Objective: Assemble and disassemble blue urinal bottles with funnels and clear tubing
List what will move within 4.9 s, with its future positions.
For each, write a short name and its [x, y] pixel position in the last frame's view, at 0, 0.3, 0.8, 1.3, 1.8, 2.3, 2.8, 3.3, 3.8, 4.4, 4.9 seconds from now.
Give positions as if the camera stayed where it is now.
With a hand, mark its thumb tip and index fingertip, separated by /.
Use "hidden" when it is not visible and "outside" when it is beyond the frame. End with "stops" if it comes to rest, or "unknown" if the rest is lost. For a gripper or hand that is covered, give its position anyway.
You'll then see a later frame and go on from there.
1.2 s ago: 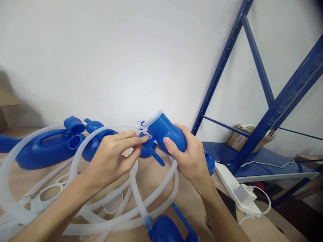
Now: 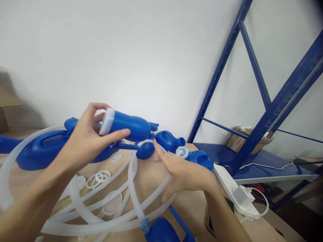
narrow blue funnel with handle and clear lid: [129, 126] [125, 127] [122, 120] [103, 129] [106, 143] [104, 125] [133, 142] [135, 171] [92, 146] [117, 151] [139, 193]
long clear corrugated tube: [155, 195] [141, 182] [172, 115] [183, 106] [192, 113] [185, 47] [220, 157] hidden [229, 120] [183, 179] [177, 194]
blue urinal bottle: [199, 162] [199, 162] [199, 162] [199, 162] [199, 162] [199, 162] [199, 162] [190, 169] [197, 167] [197, 165] [194, 167]
wide blue funnel with handle: [164, 232] [163, 235] outside [121, 232] stops
left hand: [129, 131]/[114, 111] [120, 120]/[110, 117] [111, 112]/[101, 117] [109, 119]/[85, 115] [110, 136]/[109, 123] [102, 112]/[96, 107] [133, 138]/[129, 121] [142, 159]/[139, 129] [99, 129]/[87, 123] [125, 143]/[121, 130] [143, 191]/[157, 154]
right hand: [158, 199]/[153, 142] [155, 174]/[153, 175] [200, 120]/[190, 129] [223, 122]/[210, 126] [220, 131]/[215, 134] [219, 130]/[223, 129] [135, 156]/[139, 129] [192, 133]/[173, 134] outside/[314, 127] [153, 144]/[151, 128] [138, 144]/[137, 144]

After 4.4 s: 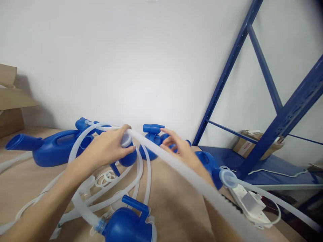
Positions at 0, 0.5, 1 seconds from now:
narrow blue funnel with handle and clear lid: [127, 152] [150, 193] [126, 161]
long clear corrugated tube: [197, 182] [193, 197] [245, 133]
left hand: [135, 144]/[131, 131] [154, 191]/[166, 156] [130, 148]/[131, 126]
right hand: [162, 146]/[160, 130] [147, 146]/[146, 145] [210, 120]/[190, 129]

